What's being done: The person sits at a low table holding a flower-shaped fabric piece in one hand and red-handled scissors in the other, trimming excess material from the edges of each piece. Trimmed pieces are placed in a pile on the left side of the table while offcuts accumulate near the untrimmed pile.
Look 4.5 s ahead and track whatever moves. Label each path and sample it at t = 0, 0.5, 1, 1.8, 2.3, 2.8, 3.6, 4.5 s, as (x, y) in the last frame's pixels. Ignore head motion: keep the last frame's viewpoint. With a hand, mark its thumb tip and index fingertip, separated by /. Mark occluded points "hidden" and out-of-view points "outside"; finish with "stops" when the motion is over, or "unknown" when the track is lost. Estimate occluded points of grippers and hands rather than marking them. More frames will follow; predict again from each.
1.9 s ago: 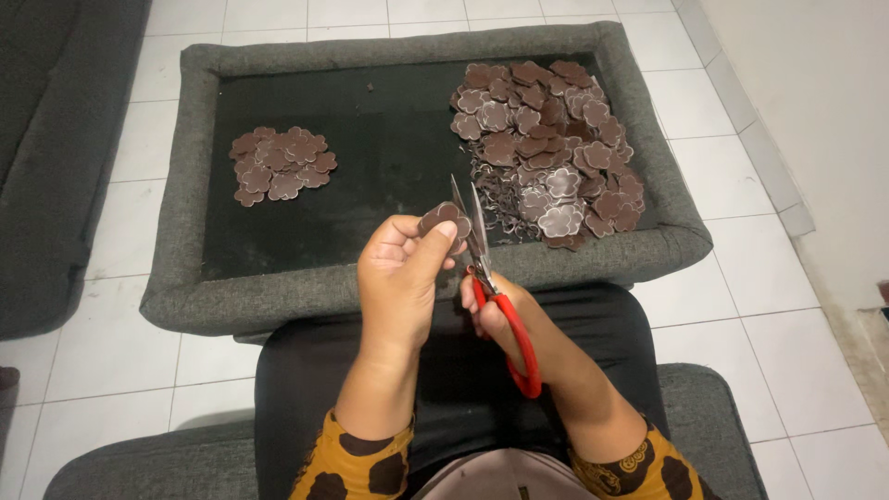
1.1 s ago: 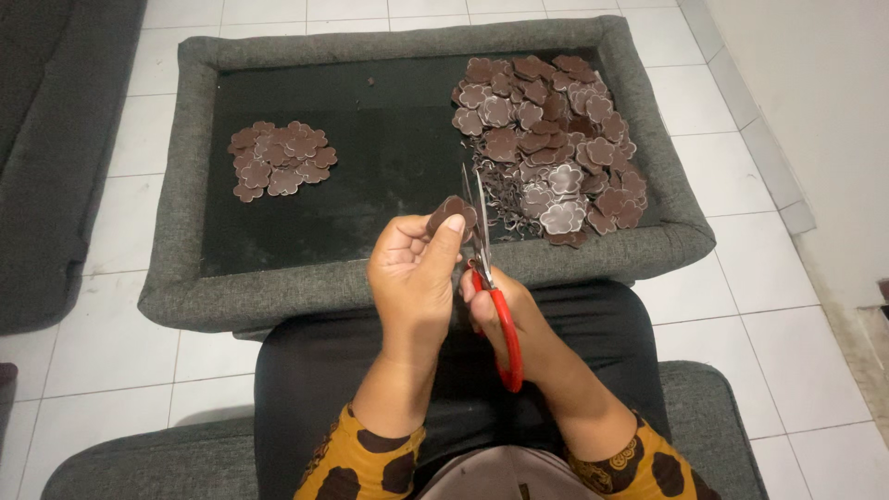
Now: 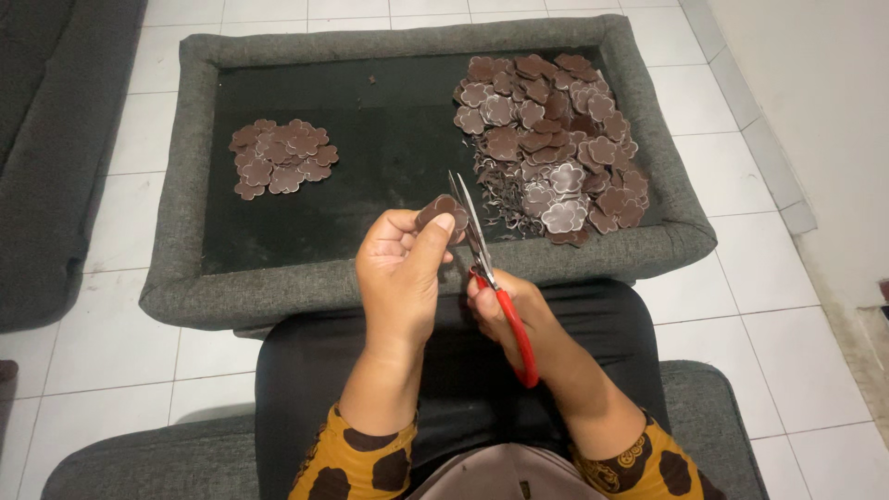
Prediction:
brown flower-shaped fabric piece: (443, 218) (439, 218) (441, 225) (441, 232) (441, 232) (436, 239) (445, 225) (447, 231)
left hand: (443, 221)/(439, 220) (441, 219)/(436, 216) (448, 226)/(441, 223) (451, 236)/(435, 210) (449, 238)/(424, 206) (445, 246)/(420, 204) (447, 236)/(418, 197) (447, 242)/(418, 204)
right hand: (483, 292)/(473, 308) (478, 299)/(481, 315) (475, 307)/(483, 315) (475, 312)/(481, 318) (476, 311)/(483, 316) (477, 322)/(484, 322) (475, 315)/(480, 316) (474, 324)/(480, 319)

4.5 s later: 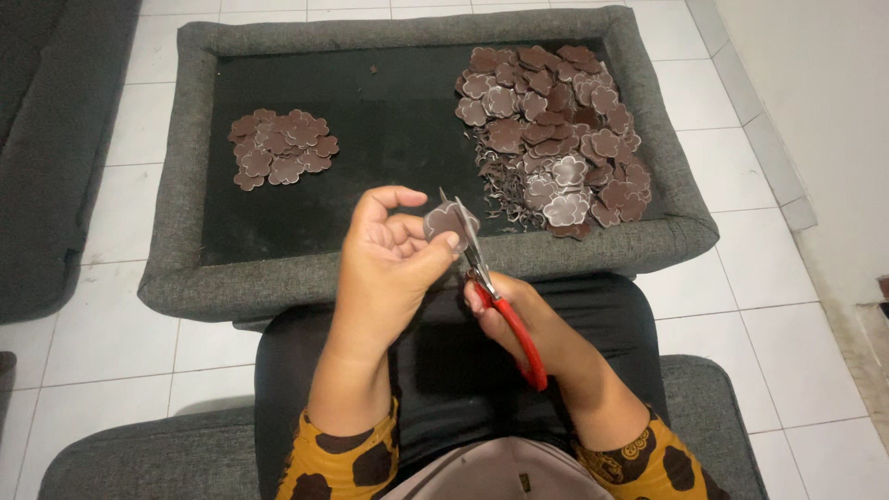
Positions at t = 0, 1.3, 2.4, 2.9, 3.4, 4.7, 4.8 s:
red-handled scissors: (488, 283) (504, 288) (503, 285) (502, 287) stops
brown flower-shaped fabric piece: (450, 225) (461, 239) (462, 231) (460, 238) (464, 243) (472, 255) (472, 253)
left hand: (450, 236)/(421, 197) (466, 243)/(454, 212) (467, 241)/(441, 192) (462, 241)/(450, 218) (469, 245)/(452, 229) (470, 253)/(460, 243) (471, 247)/(463, 233)
right hand: (477, 318)/(481, 314) (504, 333)/(488, 316) (492, 322)/(493, 315) (499, 332)/(488, 317) (496, 330)/(482, 313) (517, 334)/(483, 318) (514, 334)/(484, 316)

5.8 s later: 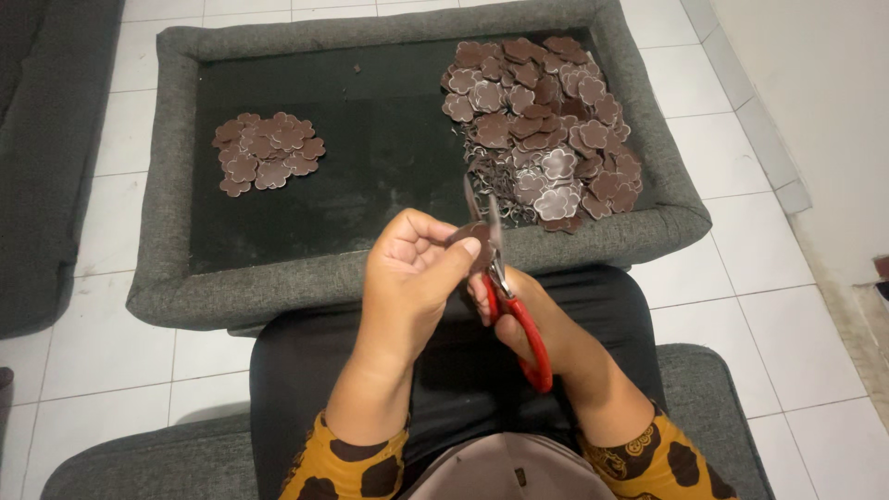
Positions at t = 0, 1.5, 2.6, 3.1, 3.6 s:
red-handled scissors: (501, 285) (499, 279) (490, 277) stops
brown flower-shaped fabric piece: (469, 246) (467, 242) (448, 235) (443, 232) (436, 231)
left hand: (468, 243)/(456, 236) (458, 239)/(446, 238) (443, 228)/(435, 223) (438, 224)/(432, 220) (432, 221)/(427, 214)
right hand: (502, 324)/(477, 303) (488, 307)/(488, 304) (481, 294)/(484, 307) stops

